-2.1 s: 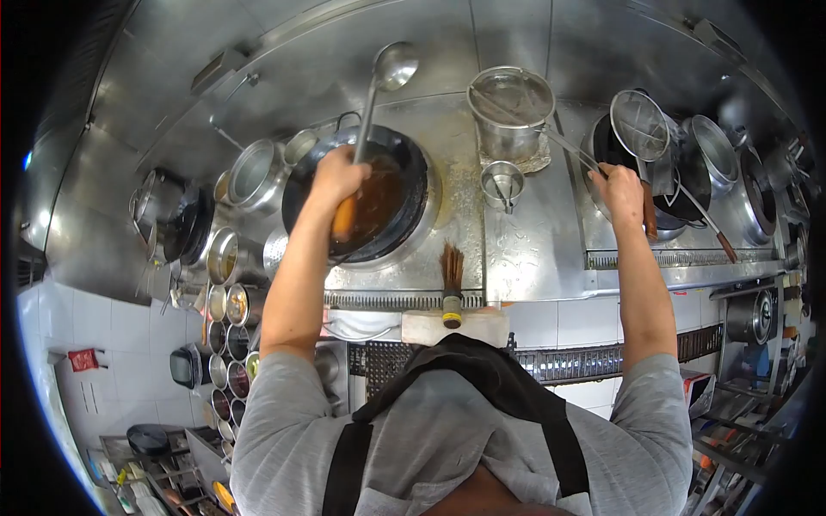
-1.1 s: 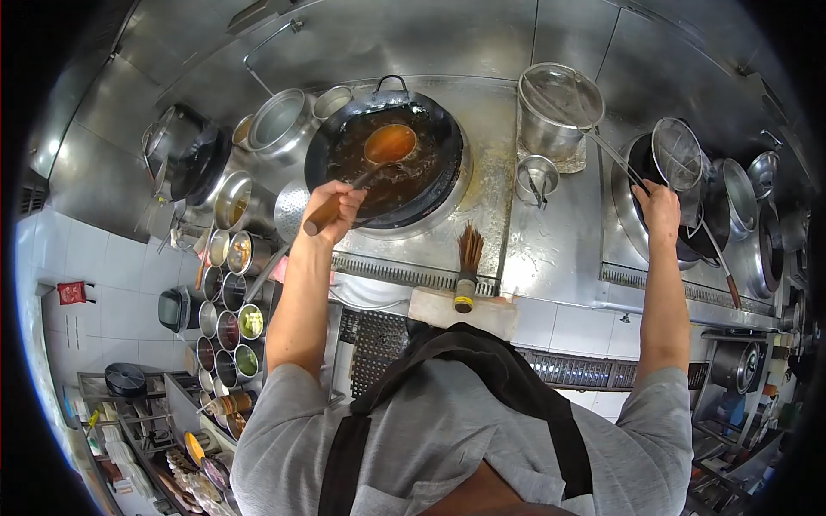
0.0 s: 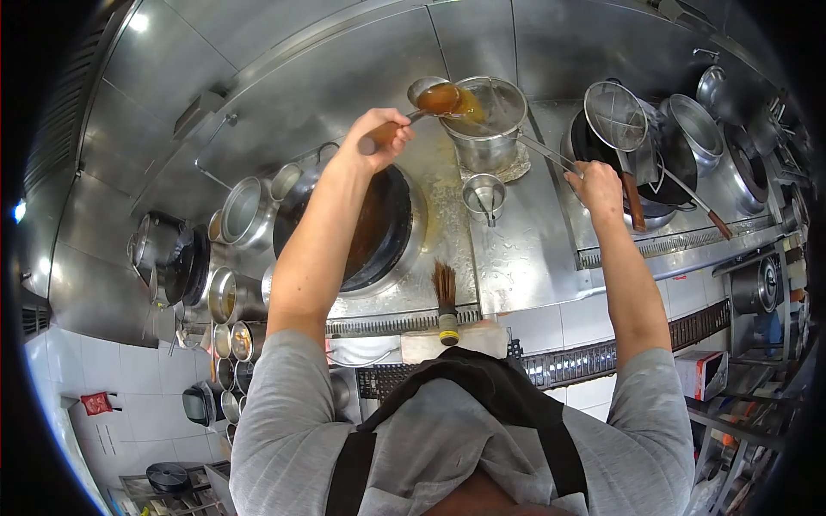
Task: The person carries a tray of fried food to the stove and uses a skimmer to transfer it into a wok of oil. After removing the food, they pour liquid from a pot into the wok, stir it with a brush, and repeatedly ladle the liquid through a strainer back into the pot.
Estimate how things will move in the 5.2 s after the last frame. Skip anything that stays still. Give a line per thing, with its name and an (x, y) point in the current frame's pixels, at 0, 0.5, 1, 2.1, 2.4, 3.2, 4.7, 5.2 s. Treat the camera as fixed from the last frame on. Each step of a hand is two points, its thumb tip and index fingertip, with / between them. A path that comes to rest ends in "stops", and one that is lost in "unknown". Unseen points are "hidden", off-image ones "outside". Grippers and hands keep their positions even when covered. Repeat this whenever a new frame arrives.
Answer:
steel ladle with wooden handle: (413, 117) (376, 130) (299, 259) (323, 205) (357, 155) (388, 121) (318, 202) (379, 129)
left hand: (404, 118)/(407, 125) (376, 174)/(370, 166) (312, 287)/(303, 281) (304, 214)/(326, 217) (334, 160)/(357, 167) (386, 160)/(383, 154) (295, 215)/(317, 218) (354, 131)/(373, 139)

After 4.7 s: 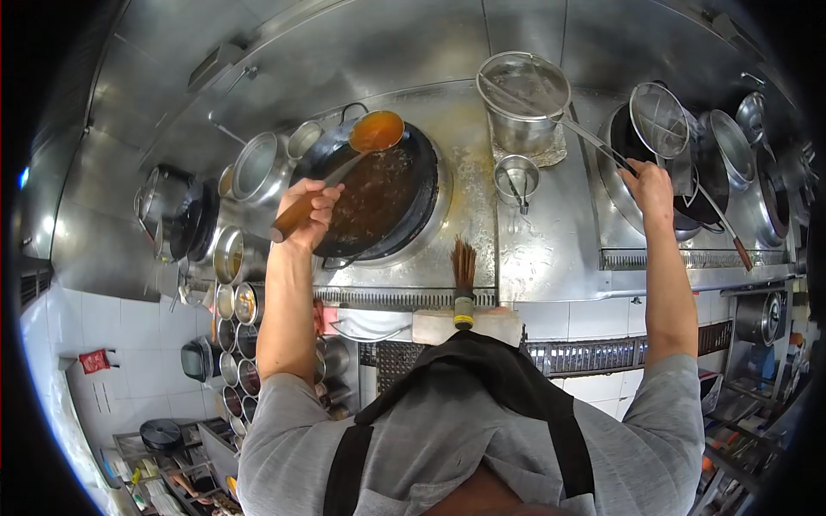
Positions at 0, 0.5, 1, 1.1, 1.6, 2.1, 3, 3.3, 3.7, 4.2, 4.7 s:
steel ladle with wooden handle: (343, 169) (422, 95) (460, 91) (453, 100) (438, 177) (370, 218) (426, 130) (507, 116) (438, 147) (346, 234) (358, 206)
black two-handled wok: (368, 191) (368, 191) (368, 191) (368, 191) (368, 191) (368, 191) (368, 191) (368, 191) (368, 191) (368, 191) (341, 195)
red cloth: hidden hidden hidden hidden (284, 323) (296, 310) (305, 306) (299, 309) (277, 297) (293, 276) (293, 270)
left hand: (317, 182)/(341, 187) (395, 94)/(414, 106) (453, 130)/(443, 103) (450, 145)/(439, 119) (457, 245)/(459, 214) (317, 316)/(309, 312) (324, 317)/(316, 307) (320, 316)/(313, 306) (306, 296)/(312, 291) (332, 253)/(336, 249) (332, 255)/(333, 246)
right hand: (623, 172)/(630, 161) (621, 174)/(629, 162) (613, 181)/(622, 170) (611, 187)/(621, 173) (450, 271)/(448, 245) (410, 278)/(411, 259) (463, 172)/(465, 169) (524, 178)/(527, 175) (483, 235)/(480, 197) (376, 278)/(378, 269) (389, 244)/(396, 234)

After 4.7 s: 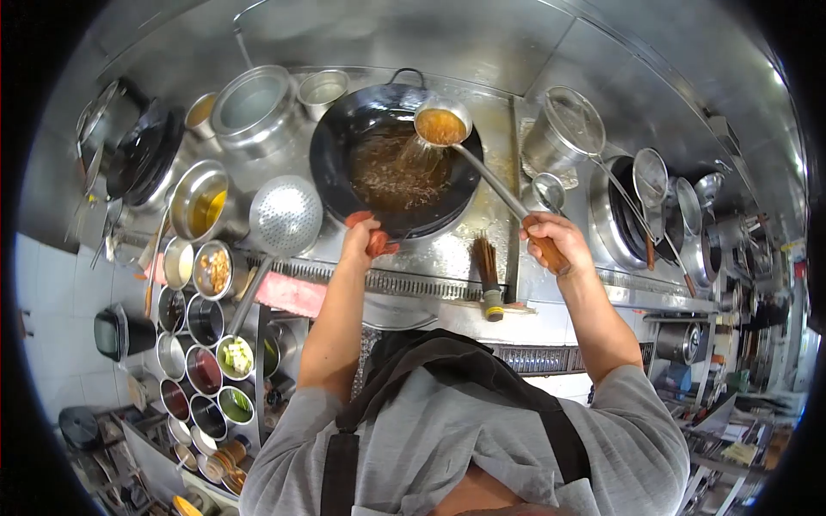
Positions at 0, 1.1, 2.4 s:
steel ladle with wooden handle: (492, 181) (604, 181) (718, 260)
black two-handled wok: (396, 160) (401, 170) (638, 159)
red cloth: (370, 233) (381, 251) (682, 207)
left hand: (378, 225)/(373, 215) (383, 252)/(385, 239) (629, 181)/(629, 181)
right hand: (536, 229)/(525, 220) (615, 263)/(621, 238) (721, 360)/(733, 329)

